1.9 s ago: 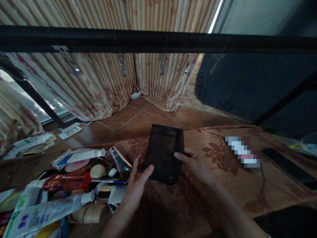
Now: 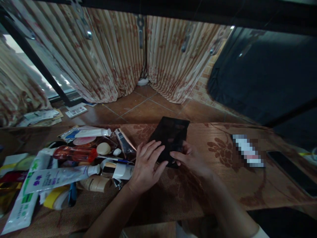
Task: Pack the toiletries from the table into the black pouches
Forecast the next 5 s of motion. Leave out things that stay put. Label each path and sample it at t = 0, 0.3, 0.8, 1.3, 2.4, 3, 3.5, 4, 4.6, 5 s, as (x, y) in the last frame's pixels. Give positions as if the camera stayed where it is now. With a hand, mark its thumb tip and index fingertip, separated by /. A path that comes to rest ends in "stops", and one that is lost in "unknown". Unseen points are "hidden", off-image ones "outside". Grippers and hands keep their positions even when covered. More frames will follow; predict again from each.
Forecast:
black mesh pouch: (169, 139) (169, 138) (167, 144) (164, 143) (163, 144) (163, 143) (167, 143) (167, 143) (166, 147) (166, 147)
left hand: (165, 162)/(165, 147) (168, 166)/(169, 152) (152, 155)/(155, 154) (147, 148)/(145, 148) (143, 148)/(141, 134) (144, 152)/(149, 148) (150, 154)/(157, 151) (153, 157)/(156, 153) (145, 156)/(152, 153) (148, 160)/(155, 157)
right hand: (171, 153)/(169, 144) (169, 154)/(167, 148) (168, 158)/(168, 145) (165, 169)/(161, 161) (169, 160)/(164, 158) (182, 156)/(176, 162) (185, 155)/(177, 157) (184, 153)/(178, 156) (191, 144)/(188, 145) (179, 144)/(180, 139)

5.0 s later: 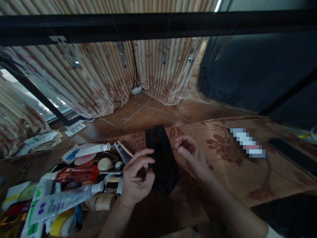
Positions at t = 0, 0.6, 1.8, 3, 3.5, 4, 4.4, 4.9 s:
red pump bottle with white top: (76, 175) (76, 175) (76, 175) (76, 175) (71, 172) (88, 173) (136, 172) (145, 167)
left hand: (149, 169)/(155, 165) (148, 170)/(153, 167) (112, 160)/(117, 152) (94, 161)/(68, 156) (84, 165)/(46, 169) (86, 166)/(73, 154) (131, 160)/(130, 146) (152, 167)/(144, 146)
right hand: (176, 149)/(177, 144) (177, 153)/(174, 142) (176, 152)/(174, 144) stops

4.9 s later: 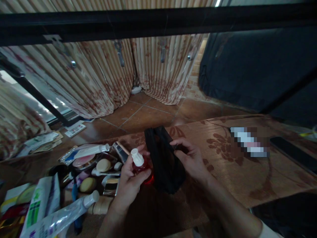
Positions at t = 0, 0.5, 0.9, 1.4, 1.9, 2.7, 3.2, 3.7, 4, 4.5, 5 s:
red pump bottle with white top: (143, 169) (152, 167) (149, 156) (141, 158) (131, 162) (132, 163) (134, 162) (134, 161) (137, 160) (143, 158) (146, 165)
left hand: (149, 169)/(141, 147) (158, 175)/(158, 164) (157, 167)/(151, 154) (132, 156)/(145, 154) (130, 158)/(143, 154) (131, 158)/(144, 156) (132, 158)/(144, 155) (132, 158)/(145, 156) (132, 157)/(142, 155) (130, 155)/(139, 152) (138, 160)/(140, 155)
right hand: (175, 152)/(170, 146) (178, 150)/(172, 144) (172, 159)/(167, 142) (176, 159)/(167, 146) (174, 160)/(167, 146) (175, 159)/(167, 147) (174, 159)/(166, 147) (174, 159)/(166, 147) (174, 159)/(166, 147) stops

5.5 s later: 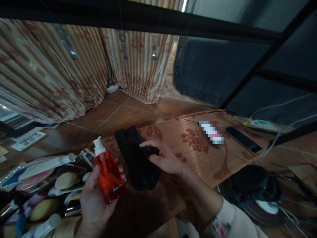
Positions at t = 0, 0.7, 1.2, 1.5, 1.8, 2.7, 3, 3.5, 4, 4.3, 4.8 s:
red pump bottle with white top: (108, 175) (110, 174) (109, 172) (109, 173) (112, 173) (117, 174) (116, 175) (118, 176) (117, 181) (116, 182) (114, 182)
left hand: (101, 165)/(110, 157) (98, 166)/(109, 156) (97, 166)/(107, 155) (98, 165)/(109, 156) (99, 165)/(113, 158) (107, 166)/(115, 157) (106, 166)/(116, 160) (112, 170)/(117, 159) (115, 172)/(118, 162) (113, 171)/(110, 157) (119, 172)/(106, 159)

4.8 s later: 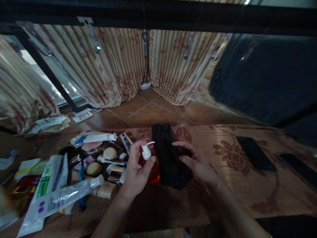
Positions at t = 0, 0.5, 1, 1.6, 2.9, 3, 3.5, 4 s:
left hand: (156, 159)/(148, 144) (157, 164)/(147, 140) (158, 163)/(147, 141) (160, 163)/(144, 135) (162, 170)/(158, 145) (162, 169)/(158, 144) (162, 169)/(158, 145) (162, 169)/(161, 151)

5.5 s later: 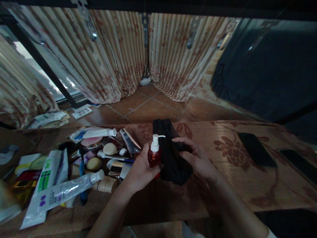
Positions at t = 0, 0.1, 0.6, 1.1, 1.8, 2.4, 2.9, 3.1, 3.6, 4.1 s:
black mesh pouch: (171, 152) (171, 152) (171, 153) (171, 152) (171, 152) (171, 152) (171, 151) (171, 151) (168, 154) (164, 153)
red pump bottle with white top: (155, 157) (155, 157) (155, 157) (155, 156) (155, 157) (155, 157) (154, 155) (147, 155) (162, 152) (158, 157)
left hand: (162, 165)/(161, 147) (162, 165)/(161, 146) (162, 165)/(161, 146) (163, 165)/(161, 147) (162, 166)/(161, 147) (163, 165)/(161, 146) (162, 158)/(158, 149) (148, 145)/(151, 145) (167, 147)/(152, 129) (164, 161)/(154, 145)
right hand: (180, 154)/(172, 142) (180, 154)/(172, 142) (180, 154)/(173, 143) (180, 154)/(173, 143) (180, 154)/(172, 142) (180, 153)/(172, 142) (182, 154)/(173, 141) (184, 154)/(173, 141) (176, 158)/(166, 145) (177, 156)/(168, 142)

